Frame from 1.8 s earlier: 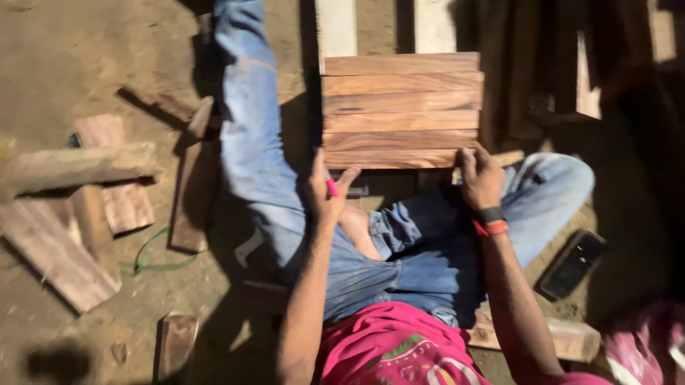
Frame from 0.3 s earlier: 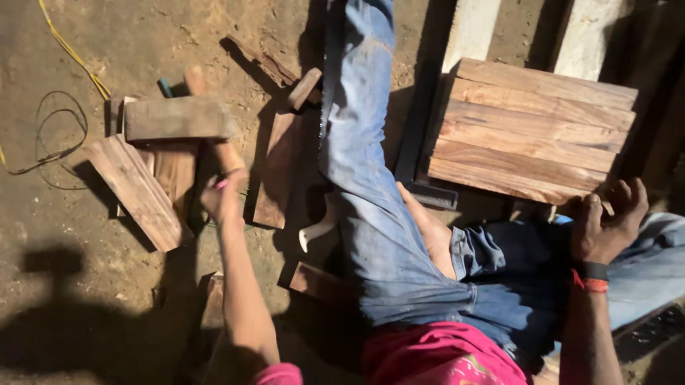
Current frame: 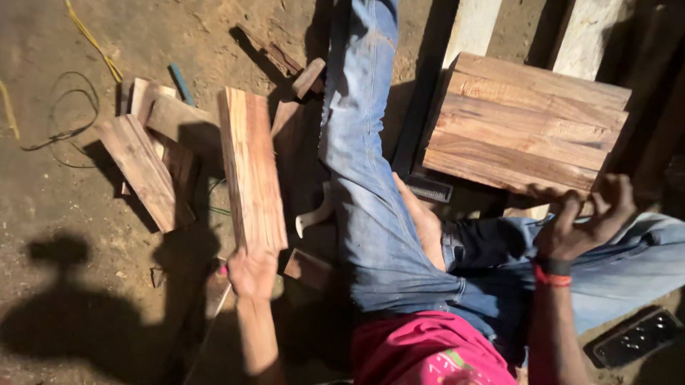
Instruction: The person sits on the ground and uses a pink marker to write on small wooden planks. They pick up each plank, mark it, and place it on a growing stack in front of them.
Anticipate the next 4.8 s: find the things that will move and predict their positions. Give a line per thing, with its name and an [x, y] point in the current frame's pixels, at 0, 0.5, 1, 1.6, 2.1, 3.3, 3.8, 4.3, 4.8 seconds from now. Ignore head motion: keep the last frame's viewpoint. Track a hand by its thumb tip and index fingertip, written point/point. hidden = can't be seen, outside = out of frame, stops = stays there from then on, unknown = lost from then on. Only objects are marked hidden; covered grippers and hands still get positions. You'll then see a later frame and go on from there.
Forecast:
pink marker pen: [223, 269] [264, 255] [303, 260] [311, 245] [314, 241] [273, 107] [176, 205] [179, 243] [348, 240]
thick reddish-brown plank: [253, 171] [292, 158] [367, 177] [375, 166] [367, 159] [271, 34] [275, 44] stops
narrow brown plank: [144, 173] [144, 173] [144, 173] [144, 173] [144, 173] [144, 173] [144, 164] [165, 176] [423, 203]
left hand: [233, 249]/[245, 223] [282, 249]/[281, 226] [331, 261]/[322, 226] [341, 254]/[317, 217] [343, 246]/[322, 209] [285, 87]/[259, 77] [192, 191]/[137, 198] [199, 219]/[191, 209] [365, 252]/[360, 208]
right hand: [574, 197]/[614, 181] [451, 209]/[467, 184] [378, 189]/[375, 155] [396, 179]/[385, 174] [392, 173]/[385, 183] [412, 204]/[408, 185] [427, 206]/[421, 190] [418, 202]/[413, 187] [449, 210]/[423, 174]

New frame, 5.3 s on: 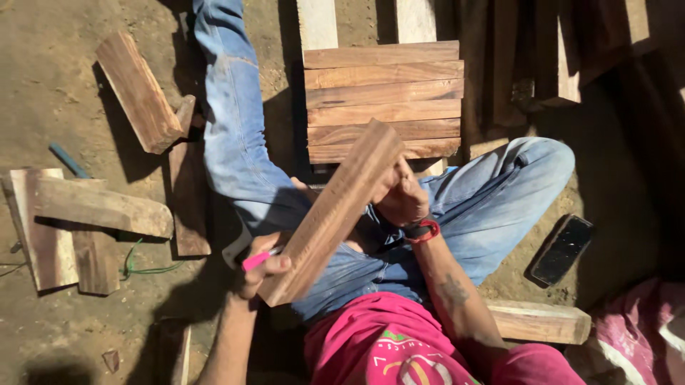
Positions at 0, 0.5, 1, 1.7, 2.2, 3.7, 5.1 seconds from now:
pink marker pen: [260, 258] [199, 241] [240, 253] [287, 240] [306, 231] [241, 264] [298, 251]
narrow brown plank: [332, 213] [319, 205] [321, 206] [319, 199] [316, 199] [335, 214] [345, 208]
left hand: [289, 263]/[302, 233] [198, 222]/[219, 195] [261, 231]/[247, 214] [313, 203]/[314, 195] [333, 203]/[330, 200] [268, 212]/[260, 198] [320, 233]/[310, 204]
right hand: [400, 185]/[379, 151] [369, 191]/[374, 169] [375, 191]/[372, 169] [386, 180]/[378, 169] [387, 179]/[377, 170] [387, 213]/[390, 188] [376, 208]/[401, 156]

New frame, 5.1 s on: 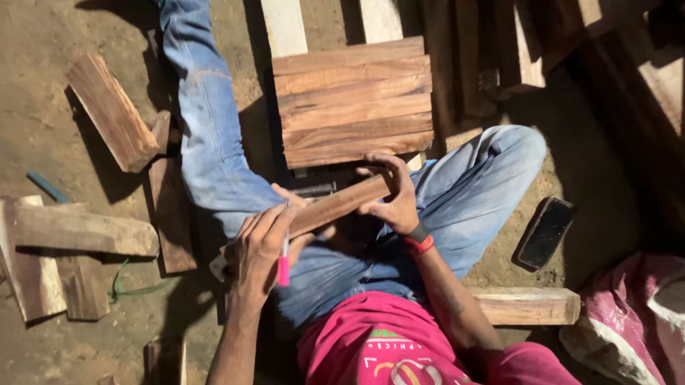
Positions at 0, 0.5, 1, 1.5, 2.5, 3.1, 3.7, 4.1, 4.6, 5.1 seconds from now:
pink marker pen: [285, 257] [339, 206] [292, 223] [297, 220] [141, 242] [108, 249] [55, 291] [202, 202] [276, 190] [252, 186]
narrow brown plank: [326, 210] [359, 65] [344, 22] [346, 45] [364, 31] [378, 33] [347, 35] stops
weathered grey plank with a tapered end: [86, 231] [86, 231] [86, 231] [86, 231] [91, 231] [115, 183] stops
wide dark-grained plank: [81, 273] [81, 273] [81, 273] [81, 273] [81, 273] [79, 249] [75, 245] [249, 180] [311, 162] [315, 166]
left hand: [305, 237]/[293, 208] [349, 178]/[335, 151] [294, 197]/[280, 182] [300, 196]/[286, 178] [132, 212]/[88, 251] [127, 229]/[64, 231] [87, 255]/[71, 254] [223, 174]/[219, 166] [307, 160]/[309, 150] [282, 153]/[282, 145]
right hand: [360, 207]/[380, 154] [377, 88]/[382, 54] [338, 29]/[343, 28] [340, 56]/[352, 39] [378, 51]/[399, 38] [406, 55]/[412, 36] [361, 47]/[361, 21] [304, 164]/[264, 172] [346, 159]/[308, 163] [333, 175]/[315, 155]

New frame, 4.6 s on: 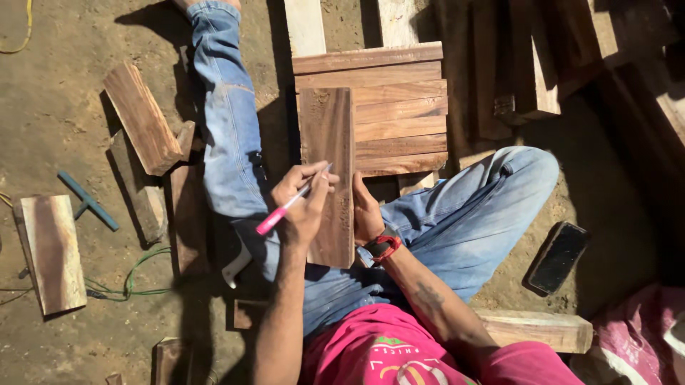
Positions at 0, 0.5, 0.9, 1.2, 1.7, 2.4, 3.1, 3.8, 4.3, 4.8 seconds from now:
pink marker pen: [291, 201] [268, 197] [275, 226] [267, 222] [322, 238] [319, 197] [287, 248] [323, 212] [308, 275] [284, 251]
wide dark-grained plank: [326, 176] [330, 180] [333, 178] [334, 178] [345, 156] [350, 176] [352, 179] [350, 174] [350, 186] outside
left hand: [322, 173]/[324, 164] [299, 166]/[299, 158] [317, 213]/[302, 179] [305, 215]/[305, 179] [331, 221]/[315, 191] [354, 177]/[351, 170] [321, 222]/[317, 216] [349, 184]/[347, 175] [320, 237]/[317, 229] [287, 222]/[282, 214]
right hand: [359, 174]/[322, 176] [347, 189]/[330, 168] [368, 171]/[343, 159] [374, 166]/[334, 159] [378, 165]/[347, 148] [389, 165]/[350, 163] [390, 166]/[350, 155] [364, 174]/[352, 160] [372, 172]/[359, 157] outside

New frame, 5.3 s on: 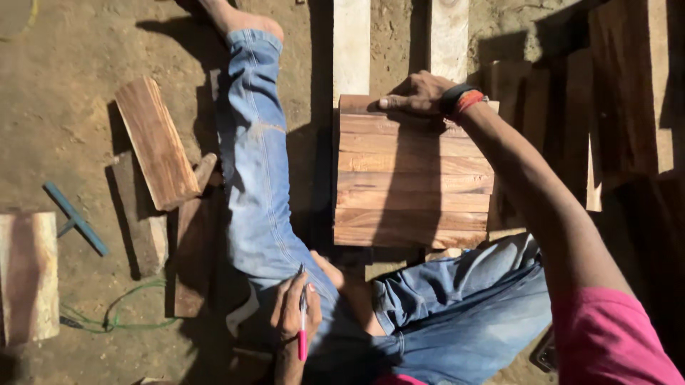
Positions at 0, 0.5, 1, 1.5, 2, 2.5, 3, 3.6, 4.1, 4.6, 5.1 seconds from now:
pink marker pen: [303, 319] [297, 316] [56, 295] [27, 339] [38, 278] [62, 311] [248, 264] [304, 246] [149, 324] [267, 285] [239, 297]
wide dark-grained plank: [415, 107] [418, 104] [421, 100] [423, 98] [452, 110] [432, 102] [419, 104] stops
brown plank with cream edges: [28, 277] [28, 277] [31, 252] [102, 278] stops
wide light tan plank: outside outside outside [2, 268] [12, 249] [52, 267] [320, 261] [389, 315] [349, 288] [379, 305] [372, 303]
left hand: [305, 281]/[301, 272] [300, 280]/[297, 271] [79, 274]/[20, 276] [45, 303]/[19, 310] [73, 261]/[29, 268] [75, 282]/[139, 228] [277, 240]/[292, 228] [333, 235]/[361, 236] [162, 284]/[174, 267] [299, 257]/[302, 245] [264, 255]/[265, 240]
right hand: [384, 106]/[408, 101] [388, 107]/[393, 93] [349, 242]/[323, 262] [364, 242]/[342, 251] [363, 269]/[353, 266] [414, 113]/[417, 83] [362, 257]/[339, 211] [392, 259]/[386, 245] [375, 281]/[382, 243] [413, 290]/[383, 241] [407, 289]/[394, 253]

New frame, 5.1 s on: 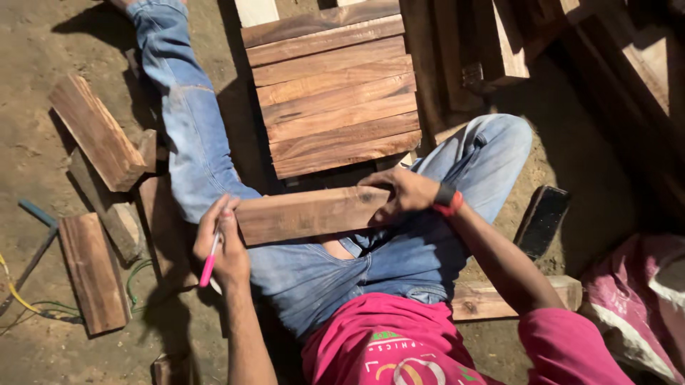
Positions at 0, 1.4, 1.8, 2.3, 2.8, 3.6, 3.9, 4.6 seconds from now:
pink marker pen: [212, 255] [273, 249] [218, 270] [286, 239] [228, 272] [218, 39] [233, 70] [239, 63]
wide light tan plank: [312, 215] [327, 227] [317, 240] [327, 240] [315, 241] outside [317, 24] [321, 23]
left hand: [226, 212]/[224, 199] [302, 236]/[296, 231] [263, 248]/[257, 242] [324, 240]/[318, 241] [251, 250]/[248, 247] outside [241, 32]/[245, 55] [254, 45]/[248, 42]
right hand: [381, 218]/[361, 188] [387, 230]/[372, 205] [388, 231]/[373, 212] [384, 235]/[375, 222] [390, 229]/[381, 216] outside [395, 6]/outside [398, 6]/outside

